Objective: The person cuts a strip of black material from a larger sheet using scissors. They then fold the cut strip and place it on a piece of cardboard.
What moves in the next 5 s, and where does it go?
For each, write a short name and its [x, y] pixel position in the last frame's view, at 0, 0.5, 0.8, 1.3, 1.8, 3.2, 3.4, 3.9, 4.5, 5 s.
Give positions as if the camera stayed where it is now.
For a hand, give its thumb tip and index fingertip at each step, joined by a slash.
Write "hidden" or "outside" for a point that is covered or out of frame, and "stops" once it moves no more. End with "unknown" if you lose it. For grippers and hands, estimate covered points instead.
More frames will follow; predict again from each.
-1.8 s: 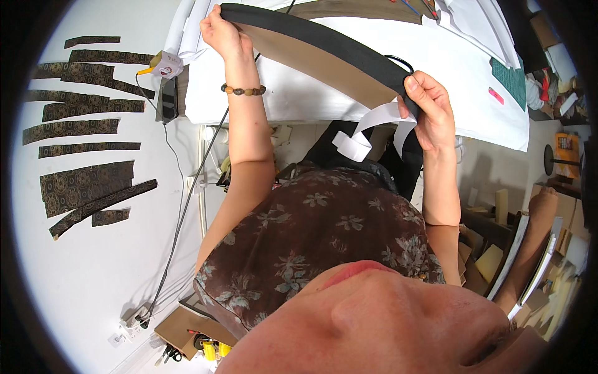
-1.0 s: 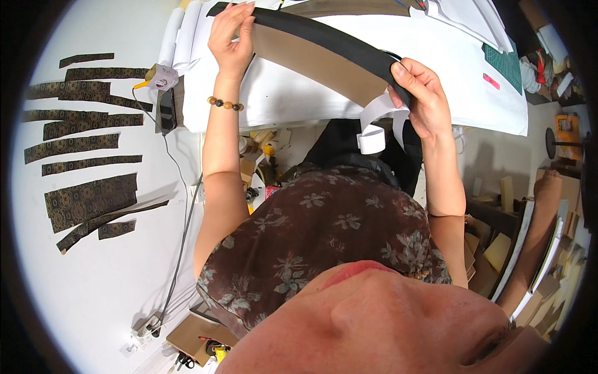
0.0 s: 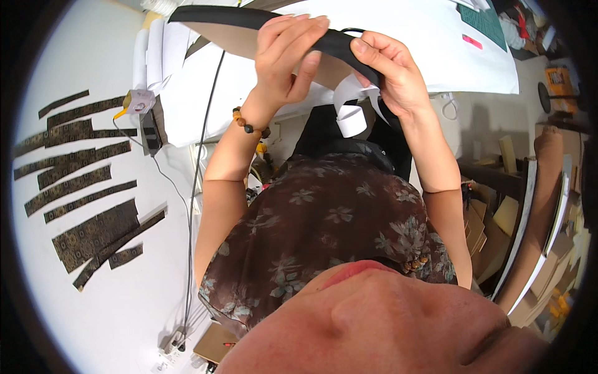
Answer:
brown cardboard panel with black edging strip: [280, 39] [289, 44] [288, 45] [286, 41] [287, 43] [320, 51] [323, 52] [321, 47] [290, 42] [289, 39]
left hand: [316, 51]/[325, 30] [309, 45]/[322, 33] [306, 49]/[320, 33] [292, 49]/[271, 7] [289, 50]/[284, 12] [322, 57]/[337, 25] [319, 56]/[335, 23] [314, 58]/[322, 15] [272, 44]/[242, 11] [274, 43]/[238, 11]
right hand: [356, 45]/[358, 64] [368, 48]/[361, 59] [361, 54]/[354, 64] [357, 55]/[353, 71] [350, 58]/[350, 75] [361, 73]/[362, 86] [372, 81]/[372, 94] [346, 54]/[339, 63] [338, 37]/[339, 61] [345, 35]/[342, 50]

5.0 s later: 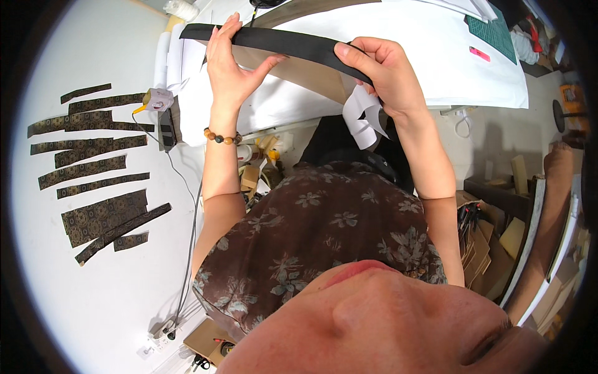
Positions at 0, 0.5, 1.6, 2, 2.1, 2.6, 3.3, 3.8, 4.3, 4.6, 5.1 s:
brown cardboard panel with black edging strip: [288, 52] [288, 53] [284, 56] [282, 55] [283, 57] [282, 55] [280, 55] [280, 56] [272, 56] [273, 56] [277, 54]
left hand: [279, 55]/[244, 25] [277, 55]/[245, 26] [271, 55]/[244, 29] [273, 58]/[243, 31] [272, 58]/[242, 31] [268, 60]/[240, 33] [268, 59]/[240, 33] [268, 61]/[240, 32] [191, 40]/[200, 27] [222, 37]/[231, 31] [297, 63]/[296, 34]
right hand: [336, 49]/[335, 64] [337, 52]/[339, 71] [336, 58]/[342, 79] [330, 67]/[334, 83] [328, 68]/[330, 81] [324, 67]/[330, 81] [329, 64]/[330, 80] [326, 67]/[328, 83] [325, 64]/[331, 83] stops

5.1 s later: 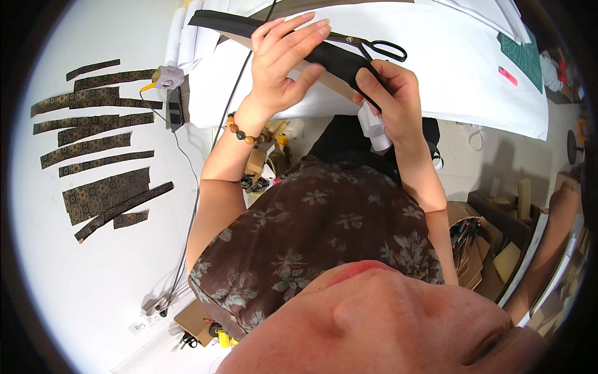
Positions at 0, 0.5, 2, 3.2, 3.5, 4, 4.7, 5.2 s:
brown cardboard panel with black edging strip: [304, 54] [315, 51] [288, 40] [307, 44] [301, 52] [271, 32] [269, 31] [281, 21]
left hand: [324, 65]/[327, 35] [347, 78]/[365, 47] [179, 8]/outside [216, 29]/[177, 13] [215, 31]/[176, 11] [211, 39]/[194, 16] [209, 21]/[206, 21] [228, 42]/outside

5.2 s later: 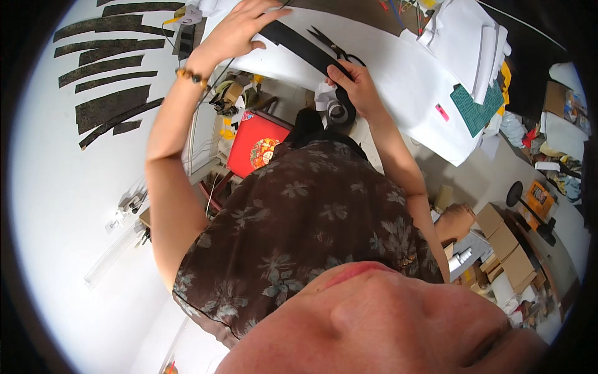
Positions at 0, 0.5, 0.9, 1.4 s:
left hand: [264, 39]/[288, 9] [265, 32]/[287, 21] stops

